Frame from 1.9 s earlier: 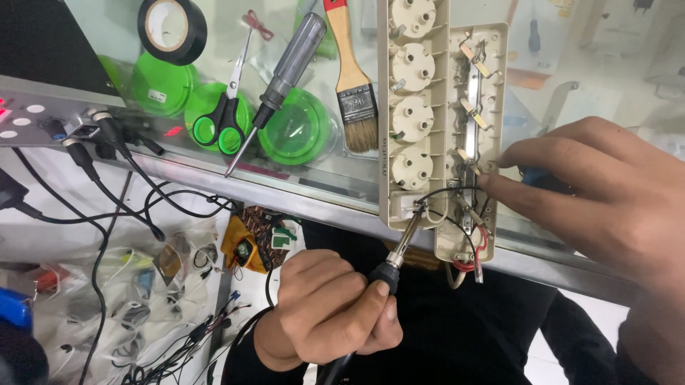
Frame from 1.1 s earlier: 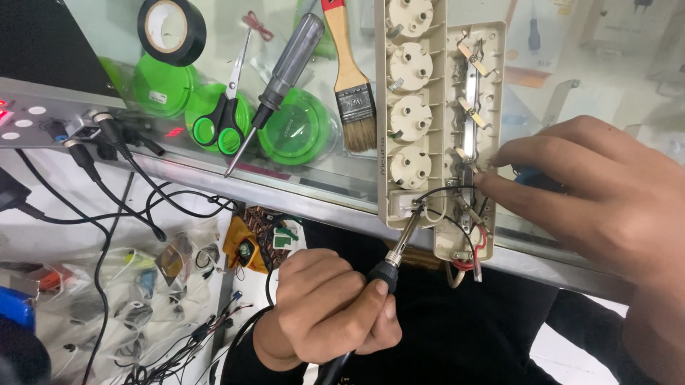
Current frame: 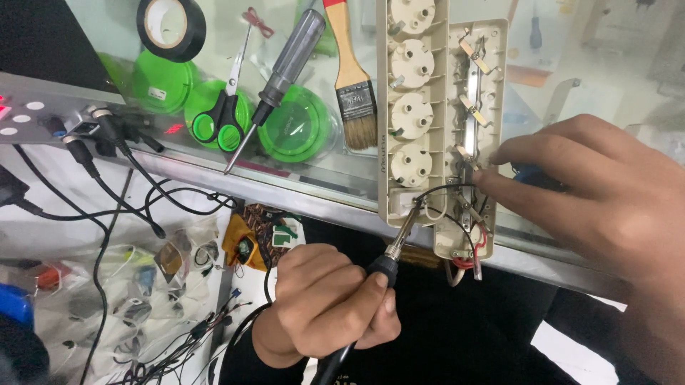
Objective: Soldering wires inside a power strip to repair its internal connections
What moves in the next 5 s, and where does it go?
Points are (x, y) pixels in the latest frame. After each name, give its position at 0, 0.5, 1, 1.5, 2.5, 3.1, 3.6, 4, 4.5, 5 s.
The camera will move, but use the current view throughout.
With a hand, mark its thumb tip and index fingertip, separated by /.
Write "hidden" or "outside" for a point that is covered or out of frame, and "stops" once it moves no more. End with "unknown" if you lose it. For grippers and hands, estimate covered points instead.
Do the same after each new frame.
right hand: (517, 200)/(481, 173) (508, 191)/(481, 176) (505, 183)/(481, 177) (508, 188)/(481, 179) (504, 181)/(479, 179) (506, 181)/(484, 181) (508, 171)/(484, 181) (510, 172)/(485, 182) (512, 174)/(484, 181) (510, 167)/(485, 180)

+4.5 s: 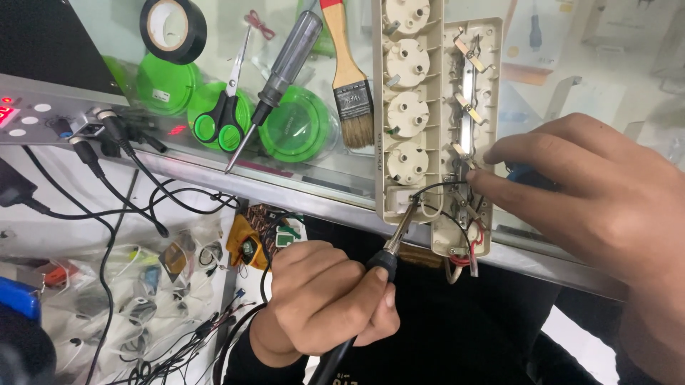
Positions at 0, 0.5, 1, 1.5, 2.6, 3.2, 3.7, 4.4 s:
black-handled soldering iron: (365, 290) (361, 295) (364, 295) (365, 292) (359, 305) (347, 264) (351, 262) (353, 264)
left hand: (387, 289)/(376, 281) (385, 295)/(375, 285) (392, 293)/(379, 281) (393, 287)/(383, 278) (400, 287)/(380, 273) (382, 236)/(369, 246) (387, 234)/(380, 245) (389, 239)/(376, 247)
right hand: (506, 171)/(479, 177) (504, 164)/(480, 176) (513, 167)/(488, 177) (514, 165)/(488, 180) (554, 179)/(503, 178) (513, 180)/(487, 189) (509, 183)/(482, 186) (517, 178)/(482, 183)

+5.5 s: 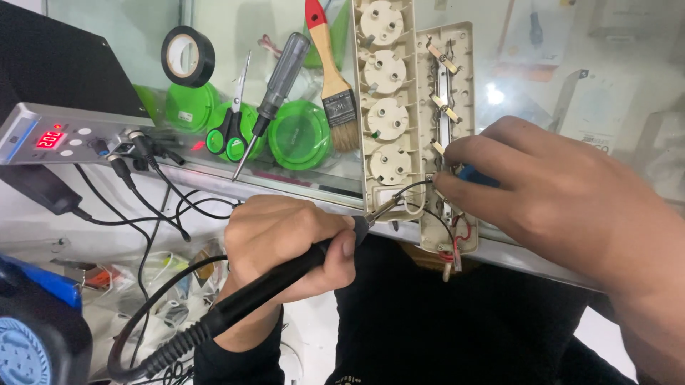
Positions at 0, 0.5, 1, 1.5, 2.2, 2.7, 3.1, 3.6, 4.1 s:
black-handled soldering iron: (318, 253) (315, 252) (320, 260) (279, 269) (255, 232) (316, 271) (321, 273) (327, 270) (331, 270)
left hand: (349, 228)/(346, 239) (346, 229)/(343, 239) (353, 238)/(348, 239) (310, 248)/(299, 249) (254, 219)/(267, 207) (331, 259)/(332, 250) (338, 259)/(336, 253) (346, 254)/(347, 243) (363, 248)/(356, 242)
right hand: (496, 185)/(453, 181) (485, 183)/(455, 183) (495, 179)/(452, 180) (493, 185)/(454, 183) (486, 159)/(450, 176) (496, 146)/(458, 174) (504, 154)/(456, 176) (498, 160)/(457, 176) (503, 159)/(468, 174)

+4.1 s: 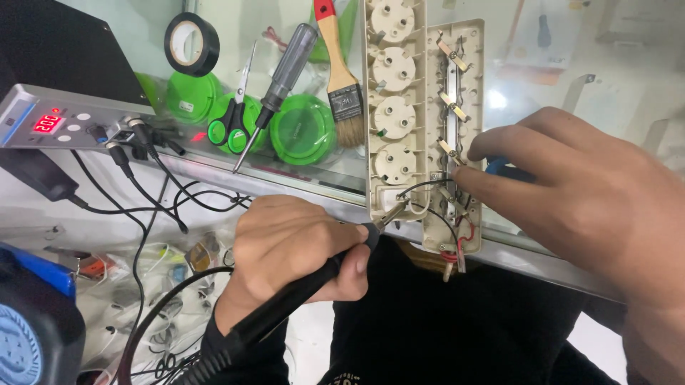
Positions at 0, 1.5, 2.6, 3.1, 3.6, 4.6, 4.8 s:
black-handled soldering iron: (333, 265) (328, 279) (331, 277) (292, 271) (343, 260) (359, 249) (362, 251)
left hand: (367, 244)/(359, 238) (345, 282)/(335, 261) (349, 275)/(344, 254) (312, 270)/(306, 245) (365, 249)/(356, 231) (385, 240)/(374, 222) (390, 243)/(379, 225)
right hand: (510, 159)/(473, 173) (476, 195)/(458, 178) (479, 216)/(458, 185) (488, 186)/(461, 184) (490, 203)/(459, 192) (480, 209)/(449, 187) (475, 212)/(448, 187)

